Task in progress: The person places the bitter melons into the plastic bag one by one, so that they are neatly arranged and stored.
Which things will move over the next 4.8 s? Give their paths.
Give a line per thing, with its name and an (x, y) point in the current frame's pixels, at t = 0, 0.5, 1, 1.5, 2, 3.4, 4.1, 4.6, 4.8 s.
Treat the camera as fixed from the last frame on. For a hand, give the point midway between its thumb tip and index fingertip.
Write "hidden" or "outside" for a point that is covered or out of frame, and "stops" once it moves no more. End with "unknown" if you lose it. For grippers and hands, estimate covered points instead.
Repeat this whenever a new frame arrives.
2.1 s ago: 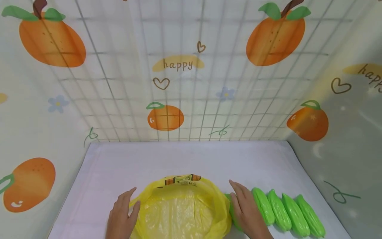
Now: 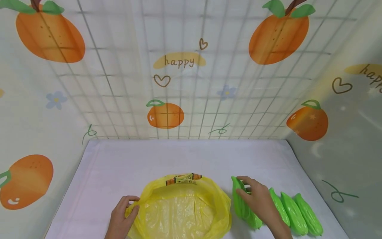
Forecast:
green bitter melon: (239, 199) (228, 191) (204, 199) (185, 211) (168, 212) (155, 212) stops
right hand: (246, 181) (237, 173) (214, 178) (196, 189) (183, 192) (170, 192) (183, 193) (216, 180) (236, 176)

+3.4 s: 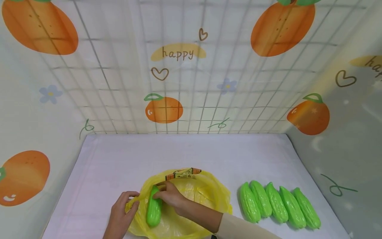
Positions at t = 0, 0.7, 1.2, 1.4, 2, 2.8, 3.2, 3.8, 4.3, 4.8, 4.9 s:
green bitter melon: (249, 202) (249, 202) (249, 202) (249, 202) (249, 202) (244, 200) (243, 202) (242, 200) (240, 194) (232, 190) (228, 190)
right hand: (169, 187) (182, 188) (216, 176) (236, 171) (259, 179) (250, 182) (247, 185) (248, 182) (249, 175) (241, 170) (237, 171)

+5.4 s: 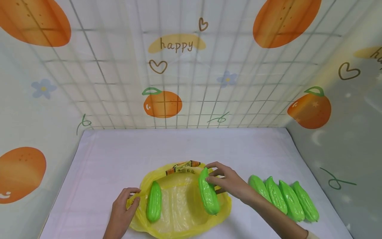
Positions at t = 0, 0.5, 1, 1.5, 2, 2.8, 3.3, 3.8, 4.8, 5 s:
green bitter melon: (208, 192) (191, 198) (176, 199) (169, 199) stops
right hand: (217, 169) (200, 176) (188, 179) (181, 180) (179, 186) (187, 179) (207, 174) (235, 166) (270, 173) (269, 173)

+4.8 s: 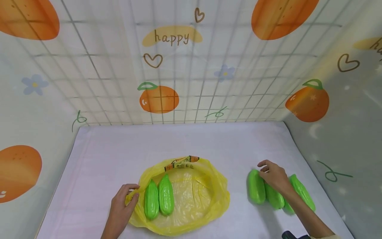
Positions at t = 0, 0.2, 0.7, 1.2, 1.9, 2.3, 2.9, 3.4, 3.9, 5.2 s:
green bitter melon: (257, 187) (257, 186) (254, 189) (252, 190) (250, 185) (241, 180) (222, 179) (206, 182) (190, 190) (179, 197)
right hand: (267, 168) (266, 168) (258, 171) (257, 172) (256, 168) (247, 163) (229, 160) (212, 163) (199, 170) (189, 178)

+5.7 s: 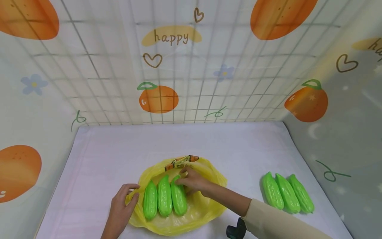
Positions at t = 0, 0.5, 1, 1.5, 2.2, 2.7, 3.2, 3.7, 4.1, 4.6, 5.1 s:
green bitter melon: (272, 191) (272, 191) (272, 191) (272, 191) (272, 192) (269, 192) (269, 192) (263, 184) (252, 179) (238, 175) (219, 175)
right hand: (191, 175) (200, 170) (228, 165) (266, 165) (278, 171) (272, 174) (273, 173) (269, 168) (259, 163) (246, 158) (228, 159)

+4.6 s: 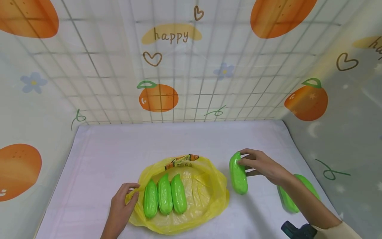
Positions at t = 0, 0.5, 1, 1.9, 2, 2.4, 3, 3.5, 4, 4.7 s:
green bitter melon: (238, 174) (219, 174) (202, 181) (191, 192) stops
right hand: (246, 157) (228, 157) (210, 164) (201, 176) (201, 177) (201, 176) (204, 170) (216, 166) (265, 163) (296, 172)

